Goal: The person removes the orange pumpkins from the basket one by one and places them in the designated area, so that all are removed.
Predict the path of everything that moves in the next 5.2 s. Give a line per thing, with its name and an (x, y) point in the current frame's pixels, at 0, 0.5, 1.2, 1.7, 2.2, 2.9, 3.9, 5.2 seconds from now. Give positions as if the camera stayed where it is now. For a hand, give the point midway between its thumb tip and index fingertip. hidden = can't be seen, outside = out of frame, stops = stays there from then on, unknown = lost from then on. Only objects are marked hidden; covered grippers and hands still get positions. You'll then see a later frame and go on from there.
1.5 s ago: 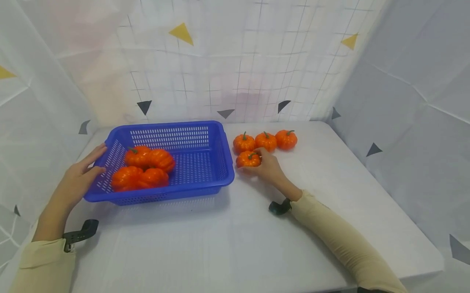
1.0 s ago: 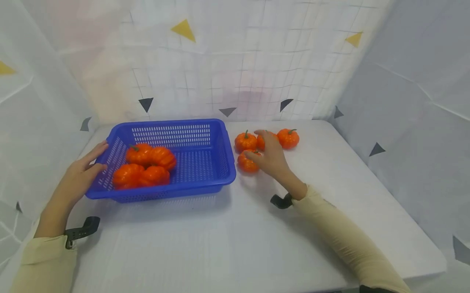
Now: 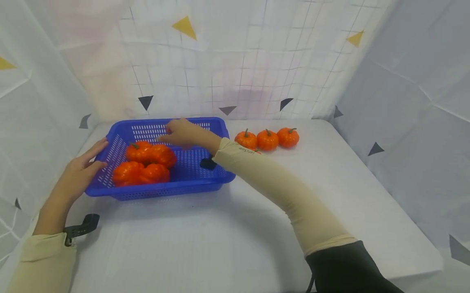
small orange pumpkin: (163, 157) (163, 157) (164, 156) (165, 153) (165, 147) (171, 147) (195, 145) (261, 138)
right hand: (167, 141) (166, 148) (165, 150) (166, 145) (167, 135) (172, 136) (196, 136) (260, 129)

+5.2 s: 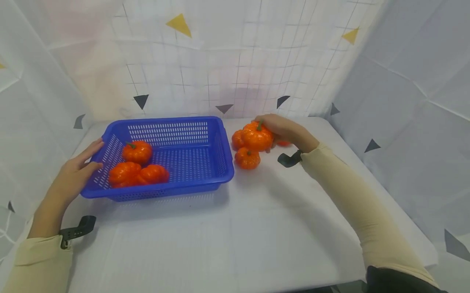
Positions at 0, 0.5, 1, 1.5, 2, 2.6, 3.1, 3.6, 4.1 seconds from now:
small orange pumpkin: (257, 137) (272, 147) (274, 154) stops
right hand: (257, 127) (273, 137) (283, 146) (284, 148) (287, 144) (255, 128) (193, 137) (163, 152) (155, 165)

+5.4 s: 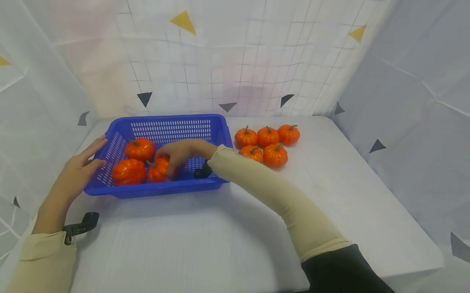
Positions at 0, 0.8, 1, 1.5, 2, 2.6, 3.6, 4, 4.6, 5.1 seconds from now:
small orange pumpkin: (161, 169) (164, 155) (168, 150) (178, 138) (196, 135) (213, 135) (251, 126) (272, 123) (291, 128) (301, 136)
right hand: (165, 171) (167, 156) (171, 151) (181, 140) (197, 136) (214, 136) (251, 127) (272, 123) (293, 126) (302, 135)

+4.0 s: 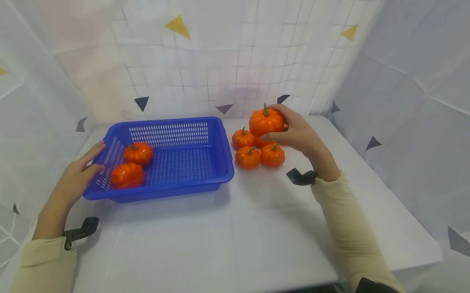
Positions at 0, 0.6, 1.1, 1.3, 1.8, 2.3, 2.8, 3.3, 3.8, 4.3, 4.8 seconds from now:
small orange pumpkin: (267, 123) (286, 127) (296, 135) (298, 137) (297, 143) (296, 146) (295, 147) stops
right hand: (267, 123) (288, 126) (298, 134) (301, 136) (301, 143) (302, 146) (301, 149) (298, 150) (298, 149) (256, 127) (147, 131)

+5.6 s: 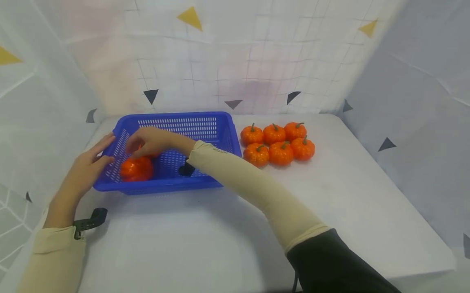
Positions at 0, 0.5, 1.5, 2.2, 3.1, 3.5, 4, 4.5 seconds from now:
small orange pumpkin: (137, 169) (137, 169) (138, 172) (141, 167) (155, 155) (165, 146) (175, 148) (203, 142)
right hand: (134, 156) (137, 166) (142, 163) (143, 160) (162, 152) (168, 143) (178, 147) (207, 140)

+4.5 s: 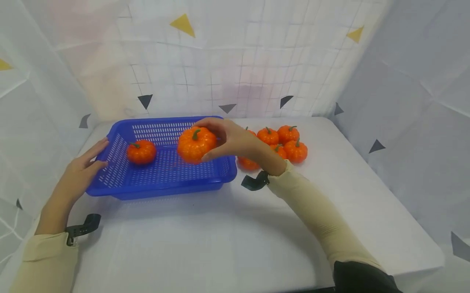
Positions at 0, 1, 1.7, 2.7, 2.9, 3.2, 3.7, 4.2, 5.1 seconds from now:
small orange pumpkin: (197, 145) (239, 151) (256, 166) (257, 177) stops
right hand: (200, 143) (244, 150) (262, 167) (264, 178) (264, 178) (264, 178) (268, 177) (257, 158) (175, 137)

